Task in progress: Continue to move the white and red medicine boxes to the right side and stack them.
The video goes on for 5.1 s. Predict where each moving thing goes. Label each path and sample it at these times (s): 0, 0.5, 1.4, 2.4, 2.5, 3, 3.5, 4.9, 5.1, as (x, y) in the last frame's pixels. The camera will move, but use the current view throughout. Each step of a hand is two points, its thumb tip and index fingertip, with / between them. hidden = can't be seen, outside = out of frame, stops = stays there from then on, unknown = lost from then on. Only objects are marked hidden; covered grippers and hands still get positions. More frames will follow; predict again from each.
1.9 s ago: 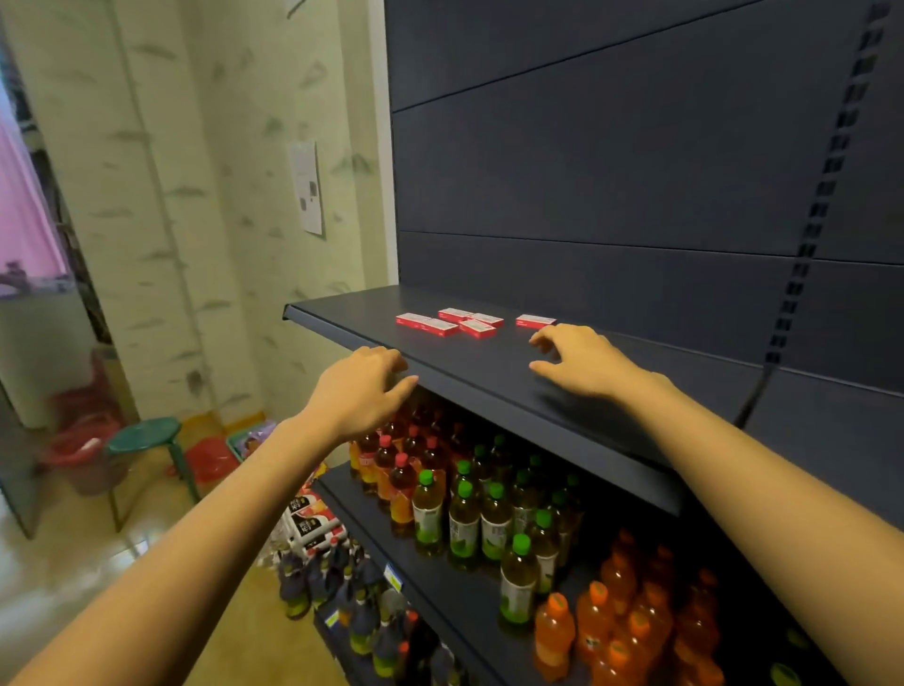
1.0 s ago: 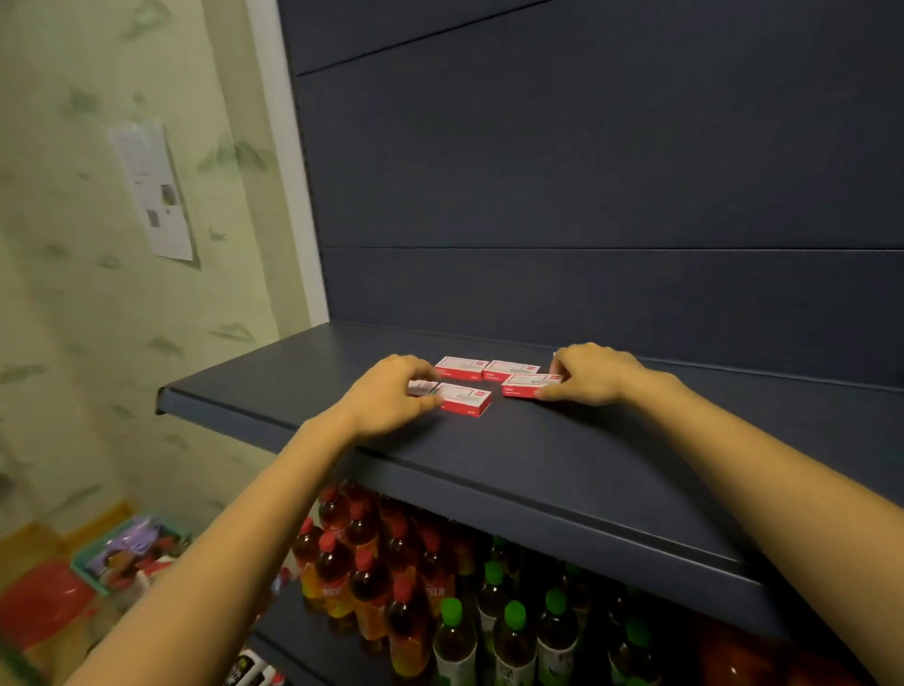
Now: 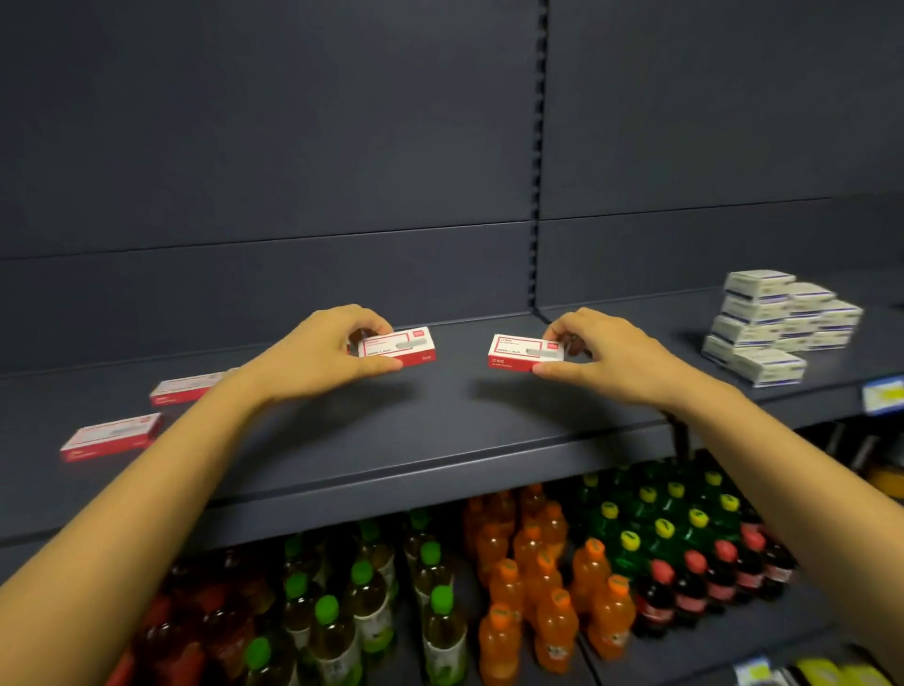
red and white box: (398, 347) (718, 342) outside outside stops
red and white box: (524, 354) (821, 341) outside outside stops
left hand: (403, 358)/(401, 327) (732, 360)/(706, 324) outside outside outside outside (860, 380)/(806, 387) (246, 381)/(222, 371) (236, 385)/(228, 367)
right hand: (528, 364)/(540, 341) (842, 356)/(832, 334) outside outside outside outside (858, 345)/(807, 322) (335, 352)/(334, 332) (332, 348)/(339, 333)

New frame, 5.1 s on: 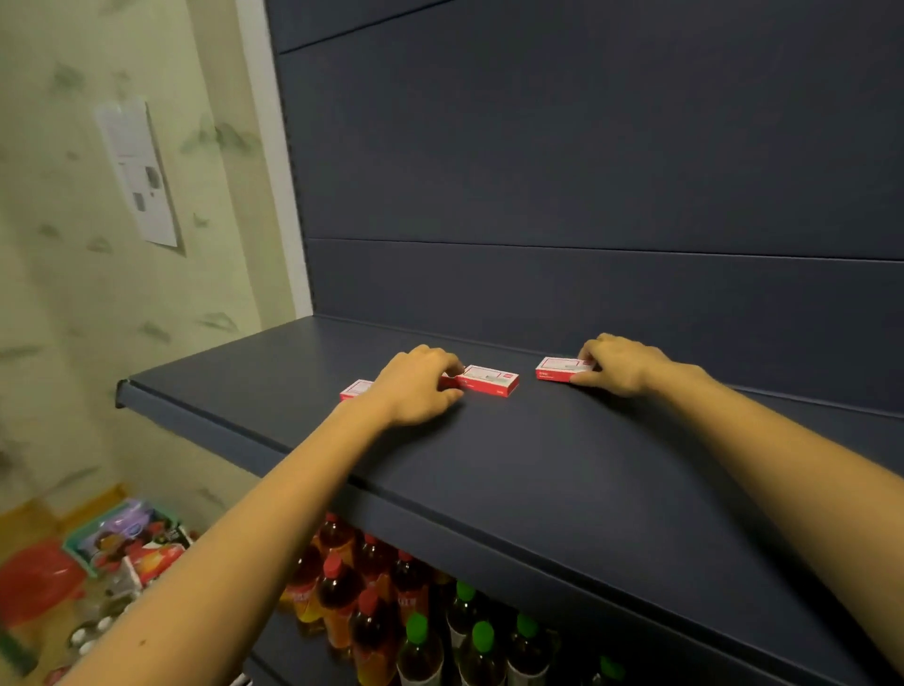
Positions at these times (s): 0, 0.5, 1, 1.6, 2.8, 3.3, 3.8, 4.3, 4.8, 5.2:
red and white box: (489, 379) (499, 378) (683, 373) hidden hidden hidden hidden hidden hidden hidden
red and white box: (562, 369) (617, 379) outside hidden hidden hidden hidden hidden hidden hidden
left hand: (461, 386)/(462, 365) (488, 381)/(497, 363) (679, 396)/(700, 356) unknown
right hand: (566, 376)/(580, 360) (617, 387)/(633, 363) outside unknown

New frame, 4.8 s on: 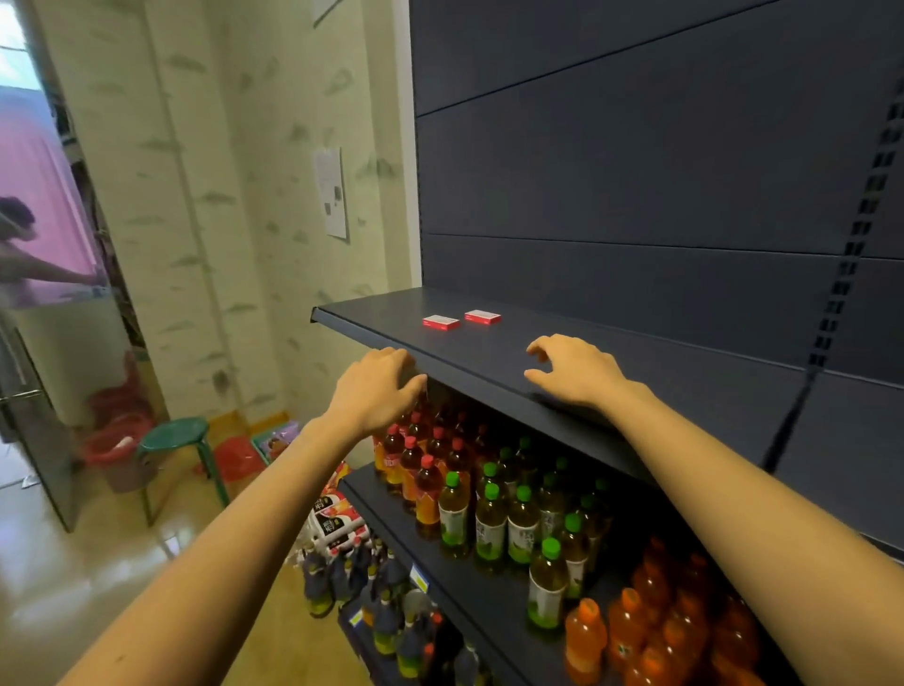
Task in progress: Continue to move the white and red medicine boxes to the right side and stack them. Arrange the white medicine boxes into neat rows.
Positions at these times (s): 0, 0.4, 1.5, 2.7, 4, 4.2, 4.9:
red and white box: (441, 322) (441, 322) (453, 307) outside hidden hidden hidden
red and white box: (482, 317) (482, 317) (538, 303) outside hidden hidden hidden
left hand: (425, 369)/(413, 359) (407, 318)/(402, 314) (454, 318)/(467, 304) outside unknown
right hand: (524, 366)/(527, 344) (482, 320)/(496, 308) (530, 306)/(548, 298) outside unknown

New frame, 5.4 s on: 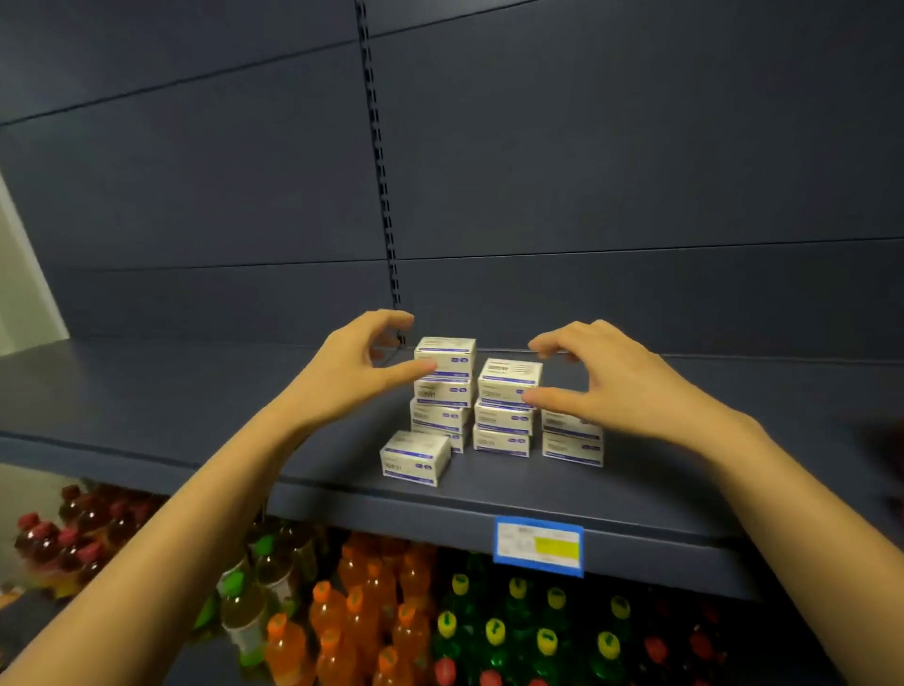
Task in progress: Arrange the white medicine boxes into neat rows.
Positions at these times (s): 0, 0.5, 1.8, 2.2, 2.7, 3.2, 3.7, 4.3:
white and blue box: (445, 355) (447, 334) (495, 347) stops
white and blue box: (508, 379) (524, 358) (516, 338) stops
white and blue box: (442, 390) (442, 390) (442, 390) (442, 390) (442, 359) (505, 379) (508, 377) (483, 354)
white and blue box: (504, 417) (504, 417) (504, 417) (504, 417) (507, 391) (557, 353) (550, 376) (520, 354)
left hand: (433, 358)/(421, 311) (440, 341)/(449, 327) (500, 339)/(496, 330) (414, 364)/(439, 341) (426, 370)/(435, 350) (495, 386)/(497, 369) (495, 388)/(497, 367) (442, 355)/(460, 361)
right hand: (520, 393)/(522, 339) (522, 368)/(529, 345) (557, 358)/(568, 339) (507, 372)/(506, 361) (503, 403)/(507, 374) (565, 368)/(560, 346) (556, 388)/(563, 364) (572, 346)/(565, 356)

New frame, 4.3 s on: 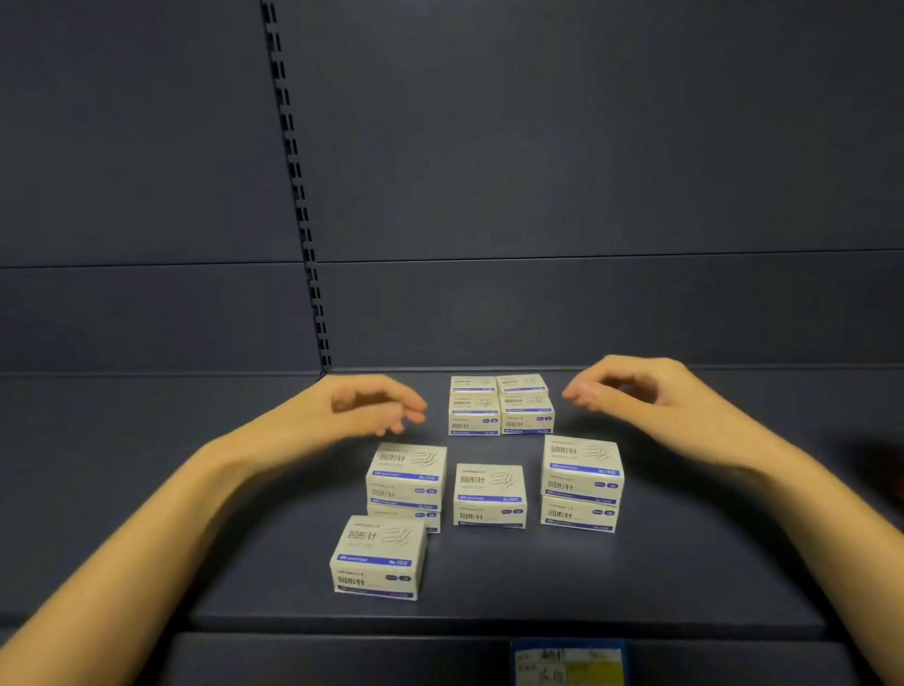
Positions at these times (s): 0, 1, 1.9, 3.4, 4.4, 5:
white and blue box: (407, 472) (470, 436) stops
white and blue box: (582, 465) (543, 426) (529, 435) stops
white and blue box: (411, 515) (411, 515) (407, 500) (473, 476) stops
white and blue box: (490, 495) (490, 495) (490, 495) (537, 473) stops
white and blue box: (379, 556) (379, 556) (379, 556) (385, 552) (469, 510) (470, 512)
white and blue box: (579, 513) (579, 513) (579, 513) (618, 524) (545, 514) (544, 512)
left hand: (415, 413)/(430, 410) (461, 452)/(454, 416) (378, 511)/(396, 470) (379, 582)/(403, 515) (477, 550)/(455, 476) (454, 398)/(498, 422)
right hand: (579, 388)/(562, 396) (546, 443)/(544, 406) (491, 516)/(481, 458) (619, 557)/(601, 504) (551, 549)/(539, 485) (549, 392)/(500, 408)

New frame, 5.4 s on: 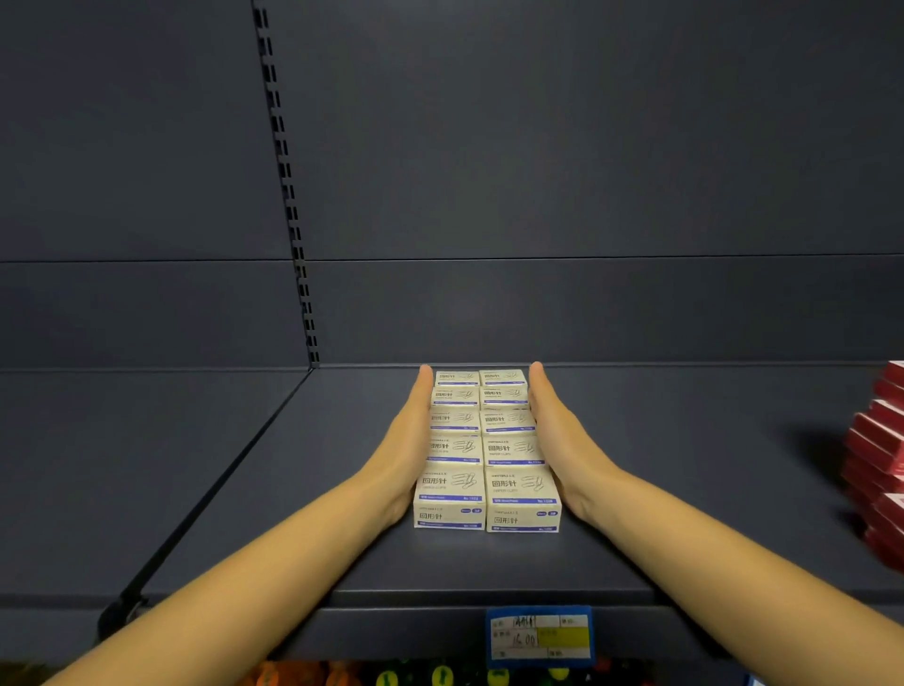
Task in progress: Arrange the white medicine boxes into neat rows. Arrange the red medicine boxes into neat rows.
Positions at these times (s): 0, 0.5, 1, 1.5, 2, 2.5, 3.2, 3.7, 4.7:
red and white box: outside outside outside outside outside outside (732, 353) (691, 392) (880, 373)
red and white box: hidden hidden hidden hidden outside outside (901, 328) (766, 388) outside
left hand: (438, 372)/(466, 404) (437, 364)/(469, 397) (435, 337)/(452, 366) (443, 337)/(470, 373) (654, 329)/(658, 328) outside (740, 359)/(717, 348) (688, 393)/(679, 382) outside
right hand: (527, 368)/(481, 392) (528, 359)/(493, 402) (525, 339)/(498, 366) (525, 345)/(512, 374) (796, 301)/(746, 291) outside outside (792, 398)/(771, 380) outside

